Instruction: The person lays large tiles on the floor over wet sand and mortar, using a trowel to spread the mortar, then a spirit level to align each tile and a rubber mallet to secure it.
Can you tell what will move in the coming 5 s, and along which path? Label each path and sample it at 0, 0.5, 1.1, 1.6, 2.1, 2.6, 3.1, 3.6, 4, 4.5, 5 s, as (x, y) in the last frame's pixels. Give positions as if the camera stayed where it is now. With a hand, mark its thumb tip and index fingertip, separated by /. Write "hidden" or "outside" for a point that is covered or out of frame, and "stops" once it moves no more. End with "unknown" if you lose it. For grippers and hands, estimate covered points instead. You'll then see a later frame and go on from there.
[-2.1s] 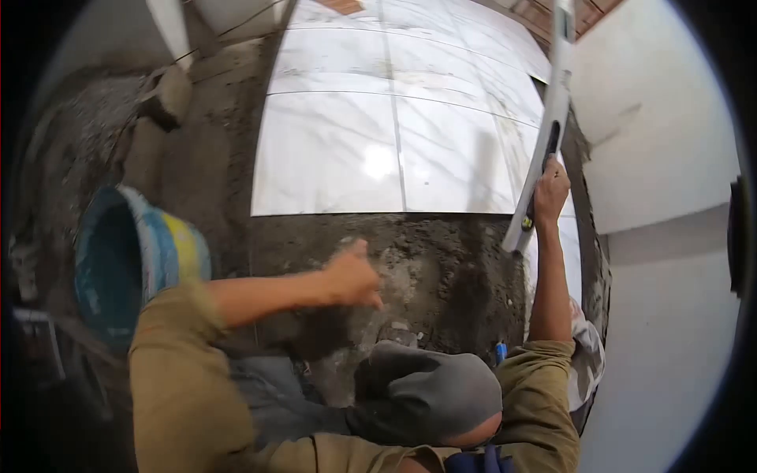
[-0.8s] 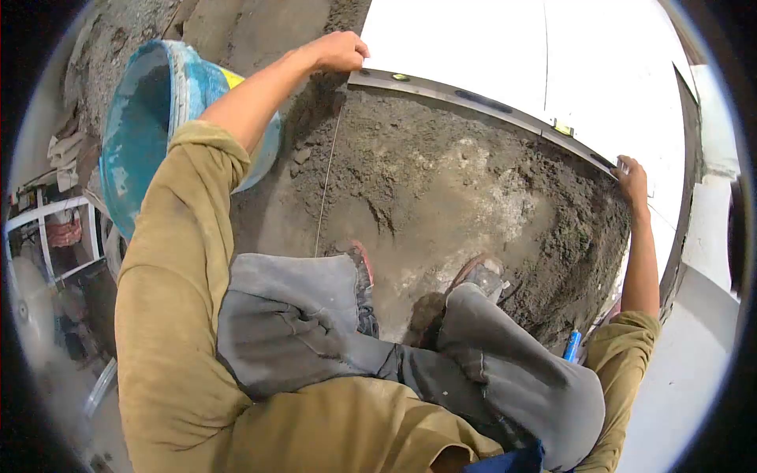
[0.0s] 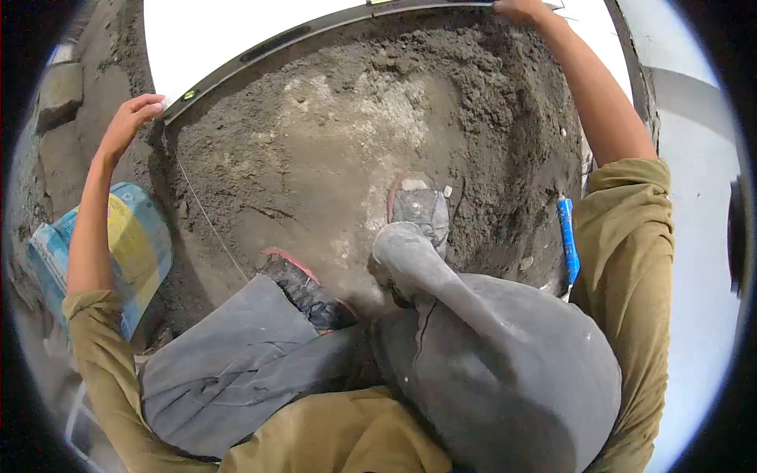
silver spirit level: (322, 25) (364, 12) (381, 5) outside outside outside outside outside outside outside outside
left hand: (157, 105)/(163, 104) (223, 60)/(221, 26) (316, 20)/(314, 2) outside outside outside unknown
right hand: (495, 4)/outside (561, 13)/(569, 8) (577, 43)/(578, 47) (583, 40)/(583, 45) (579, 41)/(580, 45) (585, 37)/(585, 41) (591, 52)/(589, 50) (602, 133)/(542, 117) (452, 262)/(456, 253) (461, 283)/(453, 259) (472, 75)/(460, 76)

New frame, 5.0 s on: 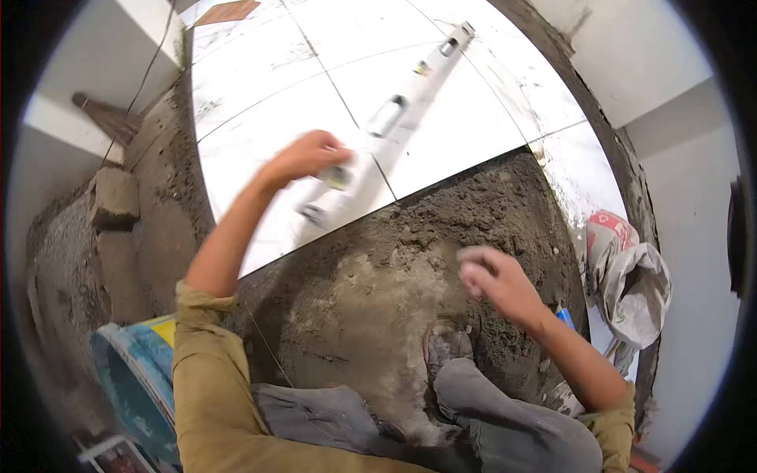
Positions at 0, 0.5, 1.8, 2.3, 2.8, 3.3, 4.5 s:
silver spirit level: (408, 95) (532, 113) (550, 97) (550, 97) (550, 97) (549, 110) (555, 108)
left hand: (351, 156)/(342, 160) (329, 157)/(324, 134) (331, 101)/(307, 80) (331, 102)/(316, 81) (315, 166)/(293, 134) (326, 103)/(320, 88) (316, 173)/(294, 142)
right hand: (467, 268)/(462, 262) (527, 198)/(539, 191) (511, 97)/(516, 102) (511, 94)/(517, 102) (510, 97)/(514, 104) (570, 197)/(570, 196) (584, 367)/(586, 372)

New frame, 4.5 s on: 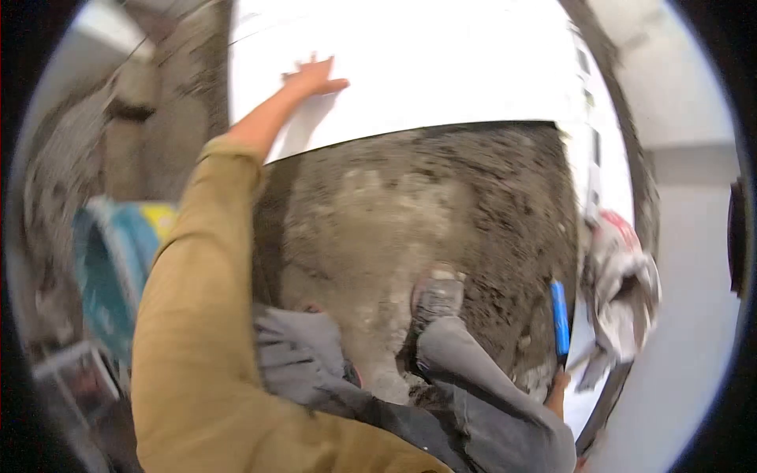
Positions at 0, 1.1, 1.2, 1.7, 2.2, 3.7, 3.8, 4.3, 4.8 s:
rubber mallet with wooden handle: hidden hidden hidden (624, 365) (642, 220) (317, 26) (326, 23) (348, 18) (353, 22)
left hand: (344, 86)/(329, 55) (323, 92)/(327, 59) (320, 93)/(320, 58) (321, 92)/(311, 57) (389, 58)/(385, 39) (330, 53)/(298, 40) (331, 50)/(311, 32) (335, 54)/(329, 32) (336, 55)/(330, 32)
right hand: (558, 362)/(559, 369) (581, 334)/(584, 331) (580, 333)/(582, 332) (617, 356)/(613, 358) (615, 251)/(611, 243) (332, 40)/(341, 43) (342, 36)/(350, 44) (361, 31)/(364, 45) (366, 33)/(365, 50)

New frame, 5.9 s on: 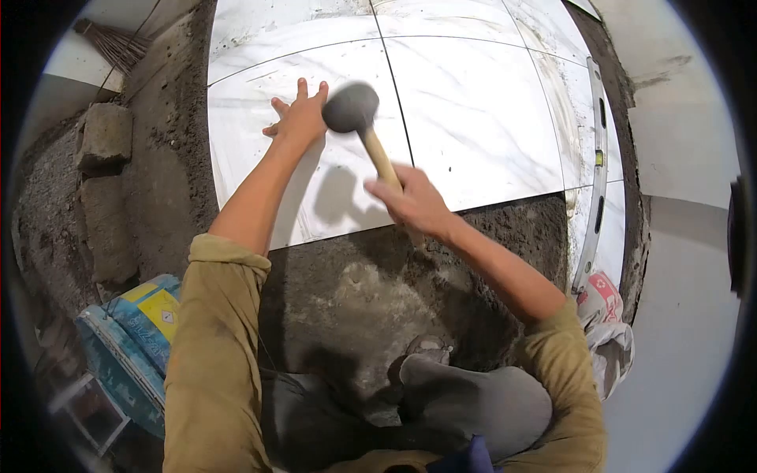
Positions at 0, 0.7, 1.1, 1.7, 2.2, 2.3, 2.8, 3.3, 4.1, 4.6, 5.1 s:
rubber mallet with wooden handle: (367, 135) (384, 376) (379, 375) (393, 382) (440, 316) (472, 234) (334, 104) (308, 115) (318, 126) stops
trowel with blue handle: (530, 385) (530, 385) (530, 385) (530, 385) (530, 385) (530, 385) hidden hidden (521, 398) (539, 438) (492, 371)
left hand: (331, 119)/(323, 88) (286, 192)/(297, 167) (336, 225)/(337, 210) (410, 233)/(417, 208) (341, 108)/(338, 80) (312, 103)/(298, 52) (125, 394)/(89, 365) (181, 421)/(168, 403) (182, 423)/(175, 394) (184, 421)/(172, 391) (193, 423)/(180, 408)
right hand: (370, 184)/(382, 198) (400, 398)/(408, 391) (392, 399)/(401, 394) (417, 404)/(424, 397) (450, 353)/(460, 345) (477, 301)/(484, 276) (345, 149)/(349, 151) (364, 165)/(363, 149) (530, 377)/(520, 374) (534, 415)/(534, 416) (486, 348)/(484, 348)

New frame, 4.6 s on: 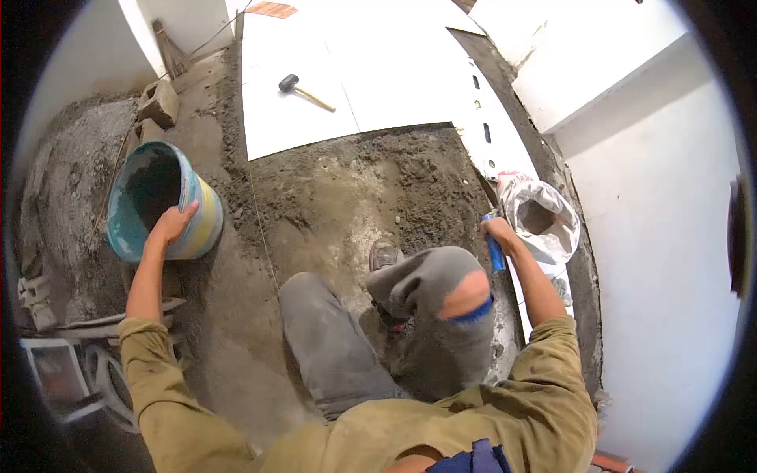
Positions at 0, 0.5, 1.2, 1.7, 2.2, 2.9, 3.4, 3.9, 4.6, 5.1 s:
trowel with blue handle: (492, 231) (426, 199) (415, 177) (454, 176) (353, 148) (293, 148) (271, 152) (299, 145) (371, 130) (385, 136)
right hand: (479, 226)/(483, 231) (418, 195)/(418, 201) (406, 175)/(408, 182) (447, 181)/(452, 189) (372, 167)/(378, 158) (316, 154)/(317, 149) (291, 162)/(290, 154) (321, 147)/(318, 143) (399, 130)/(386, 128) (405, 146)/(410, 140)

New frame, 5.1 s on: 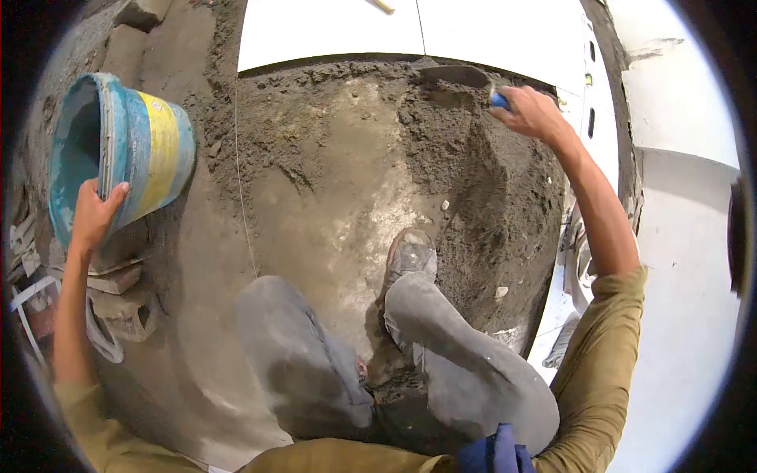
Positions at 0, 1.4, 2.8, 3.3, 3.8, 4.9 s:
trowel with blue handle: (473, 82) (551, 106) (575, 85) (559, 81) (541, 67) (548, 156)
left hand: (123, 184)/(110, 203) (117, 183)/(108, 191) stops
right hand: (497, 110)/(507, 101) (562, 144)/(565, 133) (600, 107)/(599, 104) (580, 92)/(581, 91) (566, 89)/(568, 91) (540, 188)/(548, 190)

